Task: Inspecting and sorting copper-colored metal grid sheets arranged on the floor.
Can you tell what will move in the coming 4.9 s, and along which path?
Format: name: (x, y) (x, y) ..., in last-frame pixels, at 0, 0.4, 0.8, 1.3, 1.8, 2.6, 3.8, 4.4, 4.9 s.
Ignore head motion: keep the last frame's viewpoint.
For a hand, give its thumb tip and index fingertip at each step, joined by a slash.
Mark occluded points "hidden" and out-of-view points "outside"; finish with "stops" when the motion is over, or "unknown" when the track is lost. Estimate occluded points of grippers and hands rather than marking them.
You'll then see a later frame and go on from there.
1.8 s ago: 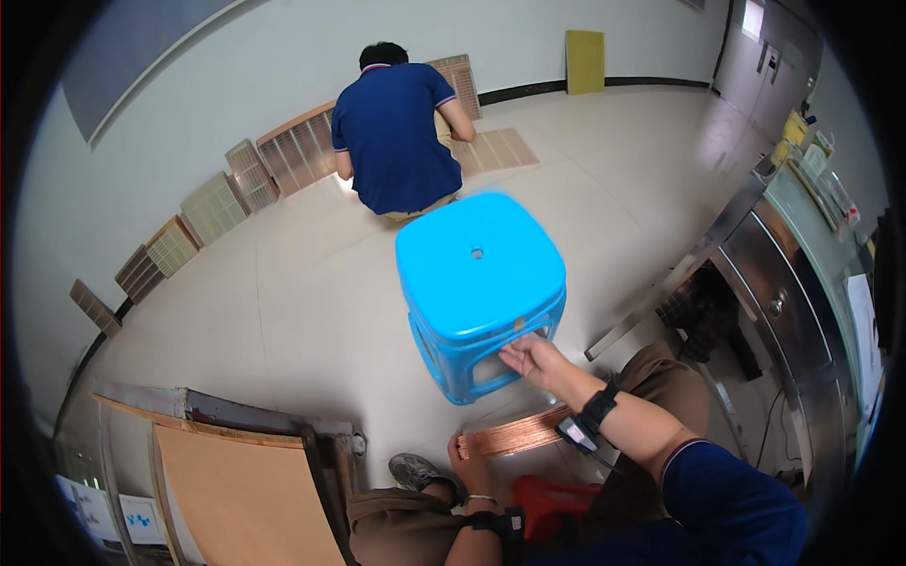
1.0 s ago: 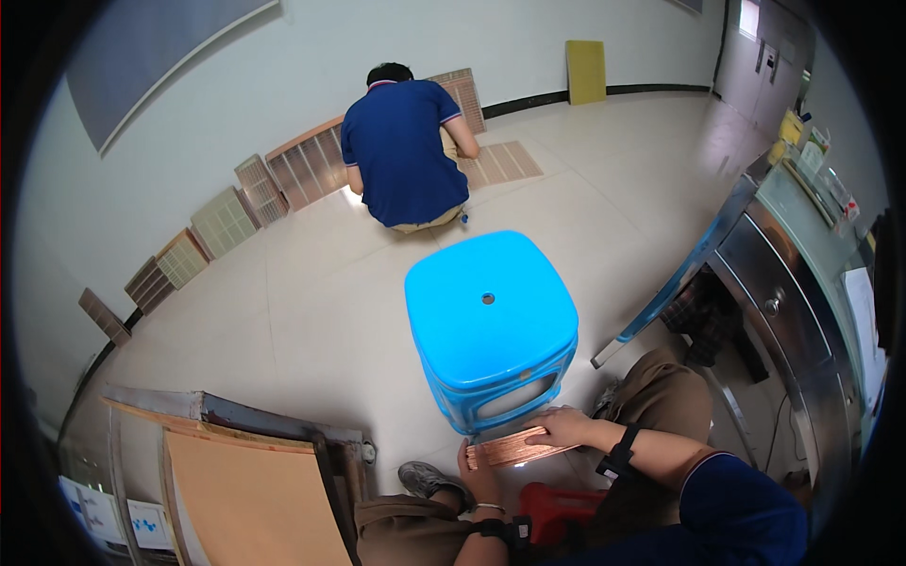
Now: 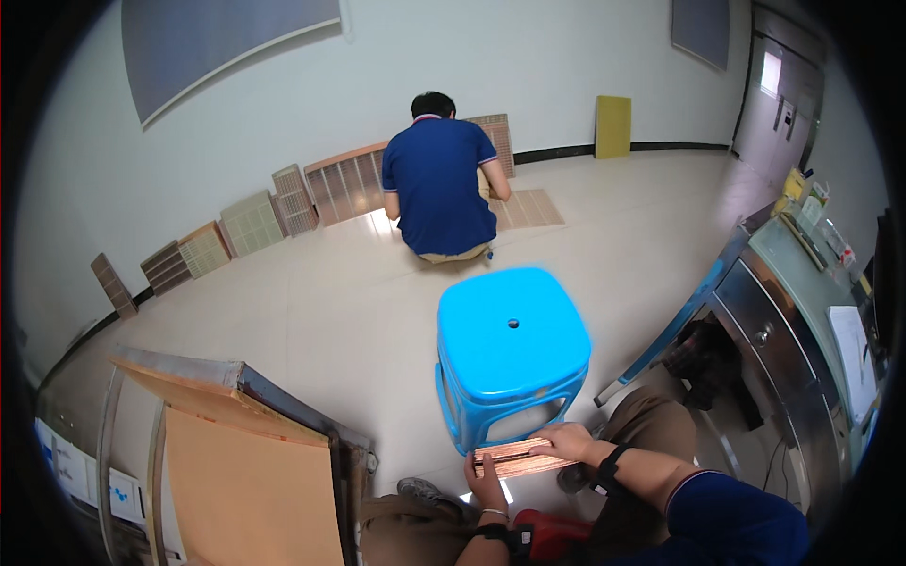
stack of copper grid sheets: (524, 457) (521, 459) (510, 465) (519, 466) (524, 468) (544, 471) hidden (537, 465) (537, 465)
thin bundle of copper grid sheets: hidden hidden hidden hidden (500, 459) (503, 453) (566, 371) (519, 350) (514, 344)
left hand: (487, 457)/(472, 453) (479, 460)/(469, 458) (451, 463)/(464, 456) (484, 467)/(471, 453) (509, 477)/(507, 474) (518, 477)/(516, 472) (465, 431)/(489, 427) (419, 370)/(436, 389) (418, 366)/(433, 385)
right hand: (533, 451)/(534, 438) (526, 450)/(529, 438) (521, 457)/(523, 446) (515, 462)/(516, 449) (529, 464)/(525, 448) (528, 459)/(528, 446) (623, 326)/(622, 331) (579, 306)/(570, 330) (600, 269)/(603, 276)

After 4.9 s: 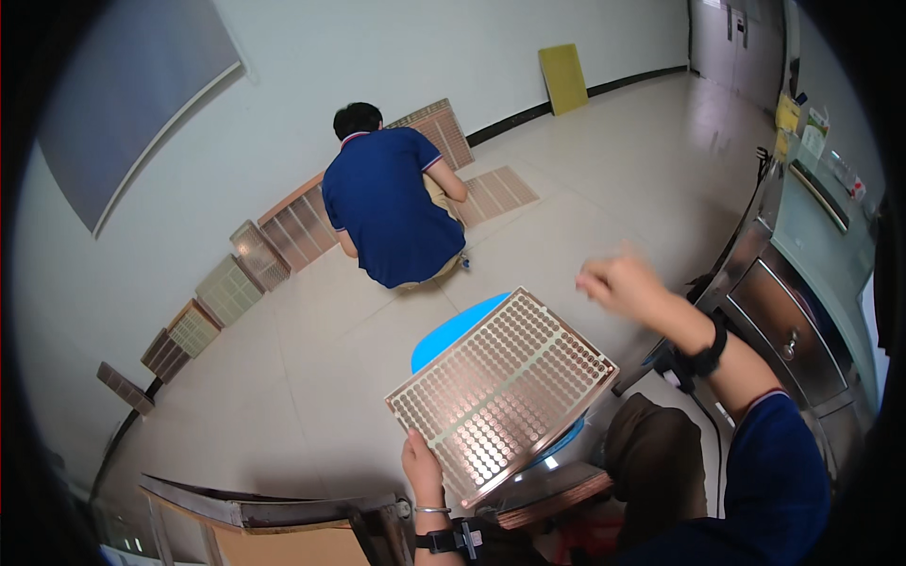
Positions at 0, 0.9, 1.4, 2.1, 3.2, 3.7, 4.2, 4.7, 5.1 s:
stack of copper grid sheets: (555, 499) (558, 494) (558, 475) (546, 507) hidden (555, 505) (537, 508) (537, 504) (539, 500)
thin bundle of copper grid sheets: hidden hidden hidden (549, 465) (524, 446) (497, 394) stops
left hand: (409, 433)/(431, 444) (399, 482)/(410, 476) (438, 500)/(439, 493) (414, 517)/(418, 505) (422, 514)/(445, 493) (436, 450)/(426, 438) (420, 469)/(437, 453) (428, 465)/(440, 451) (431, 469)/(441, 451)
right hand: (580, 295)/(586, 298) (561, 497)/(562, 481) (574, 471)/(570, 459) (581, 491)/(588, 473) (610, 388)/(600, 385) (570, 348)/(572, 315) (579, 510)/(554, 486) (578, 497)/(568, 490) (575, 493)/(565, 487)

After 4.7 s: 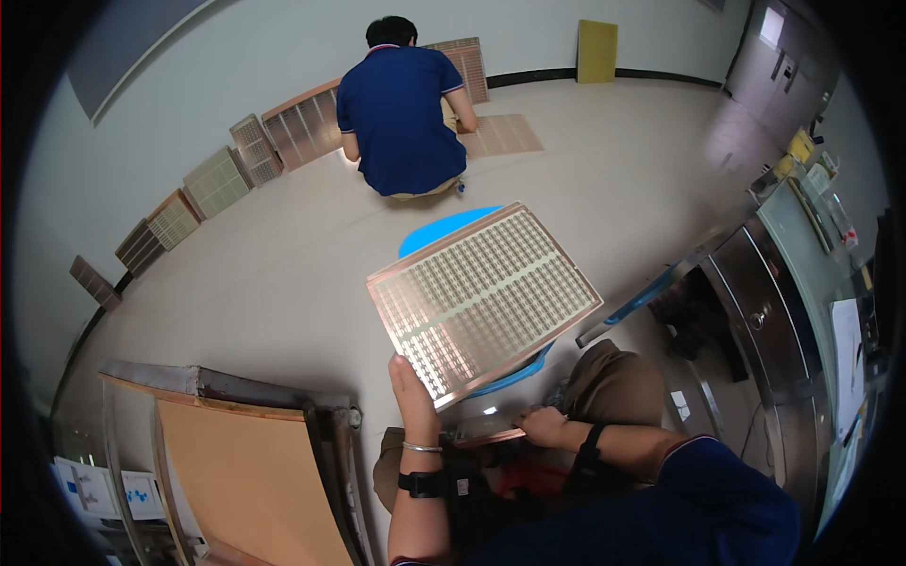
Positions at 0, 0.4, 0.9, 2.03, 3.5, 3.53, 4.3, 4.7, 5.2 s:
stack of copper grid sheets: (488, 433) (491, 428) (486, 437) (493, 313) (474, 299) (475, 298) (479, 347) (482, 369) (478, 365)
single copper grid sheet: hidden hidden hidden hidden (473, 299) (474, 298) (479, 347) (482, 369) (479, 361)
left hand: (397, 358)/(410, 348) (400, 362)/(412, 347) (424, 485)/(432, 471) (382, 362)/(405, 366) unknown
right hand: (529, 433)/(520, 424) (528, 428)/(518, 421) (535, 441)/(527, 427) (577, 269)/(566, 288) (549, 265)/(543, 266) (549, 265)/(543, 266) (549, 322)/(543, 310) (558, 340)/(559, 322) (552, 344)/(570, 305)

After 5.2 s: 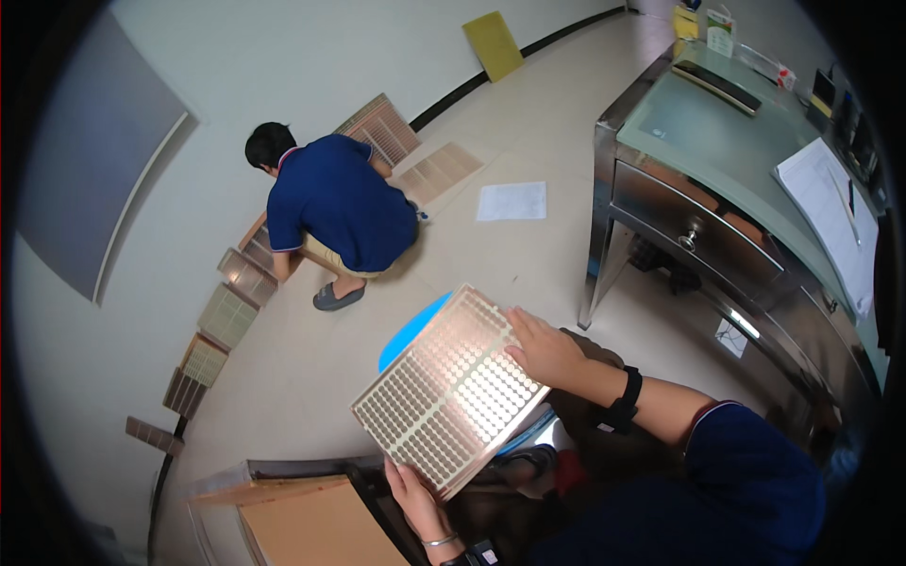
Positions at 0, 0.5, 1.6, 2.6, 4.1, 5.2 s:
single copper grid sheet: (452, 389) (441, 394) (408, 378) (413, 386) (418, 394) (427, 390)
left hand: (400, 468)/(392, 452) (385, 482)/(374, 460) (414, 463)/(403, 438) (383, 465)/(386, 439) (376, 466)/(376, 440) (393, 479)/(391, 451)
right hand: (510, 352)/(515, 311) (542, 323)/(528, 294) (580, 326)/(558, 319) (553, 359)/(534, 352) (557, 349)/(536, 354) (552, 361)/(532, 347)

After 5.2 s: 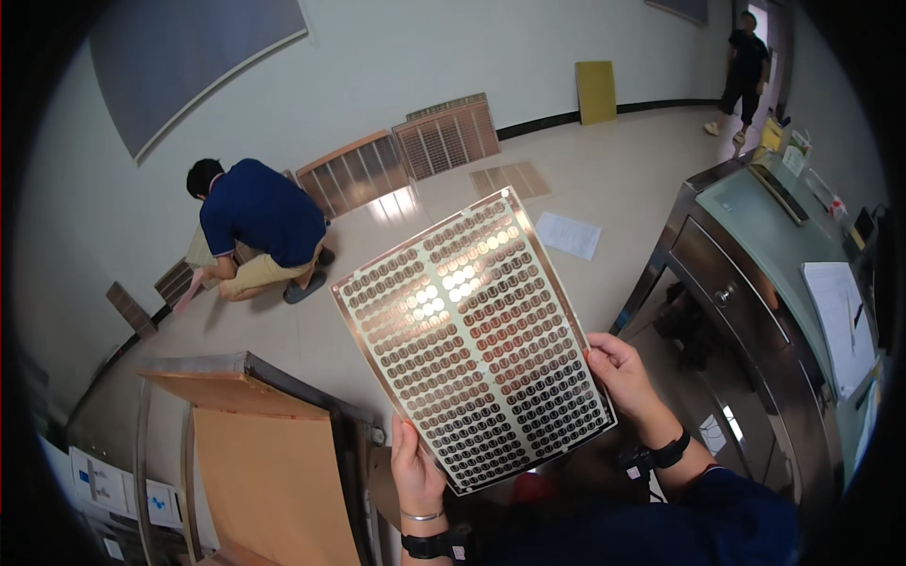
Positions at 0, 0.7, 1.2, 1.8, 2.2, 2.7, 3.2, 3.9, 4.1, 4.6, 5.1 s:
single copper grid sheet: (474, 344) (470, 351) (459, 363) (471, 387) (427, 387) (384, 406) (419, 395) (412, 385) (406, 392) (428, 392) (442, 382)
left hand: (403, 421)/(409, 394) (407, 423)/(412, 395) (409, 424)/(417, 397) (413, 423)/(413, 394) (384, 419)/(390, 393) (363, 410)/(369, 390) (364, 414)/(366, 392) (362, 416)/(367, 394) (371, 424)/(375, 402) (395, 431)/(401, 409) (402, 428)/(407, 407)
right hand: (591, 354)/(574, 339) (588, 349)/(567, 336) (592, 348)/(575, 330) (564, 311)/(572, 289) (580, 315)/(566, 311) (571, 345)/(560, 348) (568, 356)/(555, 357) (569, 356)/(555, 352) (573, 341)/(553, 333) (575, 341)/(559, 326) (582, 343)/(565, 328)

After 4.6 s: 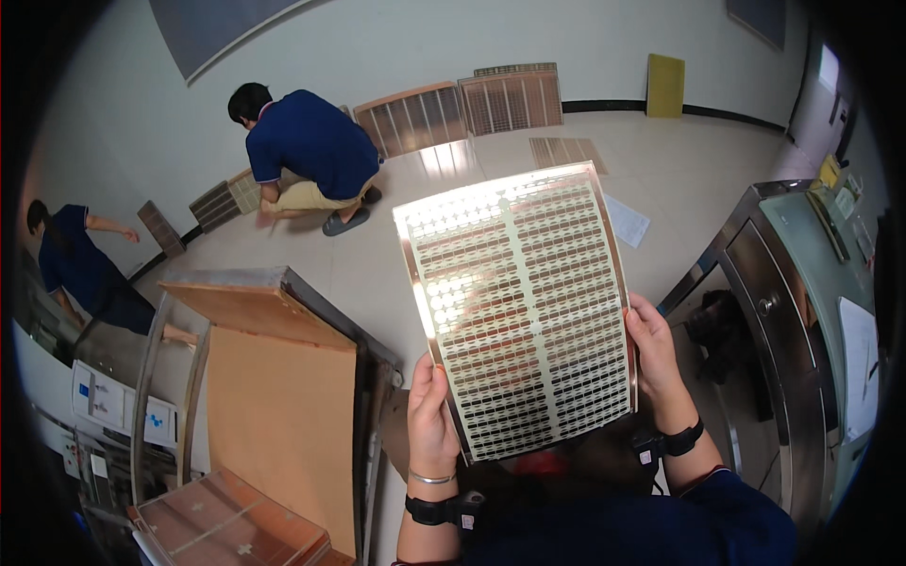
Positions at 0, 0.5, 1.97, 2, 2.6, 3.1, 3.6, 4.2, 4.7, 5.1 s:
stack of copper grid sheets: (598, 284) (598, 284) (598, 284) (598, 284) (598, 284) (598, 284) (598, 284) (528, 317) (505, 327) (509, 324)
single copper grid sheet: (524, 311) (534, 307) (601, 337) (594, 334) (532, 309) (296, 376) (256, 474) (247, 517) stops
left hand: (436, 369)/(445, 347) (442, 367)/(450, 347) (444, 365)/(421, 334) (447, 366)/(422, 329) (430, 360)/(427, 327) (362, 439)/(369, 419) (292, 517)/(283, 509) (340, 414)/(345, 392) (455, 364)/(441, 347) (450, 364)/(437, 344)
right hand: (631, 312)/(615, 294) (637, 315)/(621, 297) (637, 306)/(645, 291) (631, 309)/(641, 293) (635, 338)/(610, 314) (455, 406)/(439, 366) (510, 374)/(496, 343) (613, 292)/(616, 272) (591, 315)/(592, 290) (589, 322)/(586, 298)

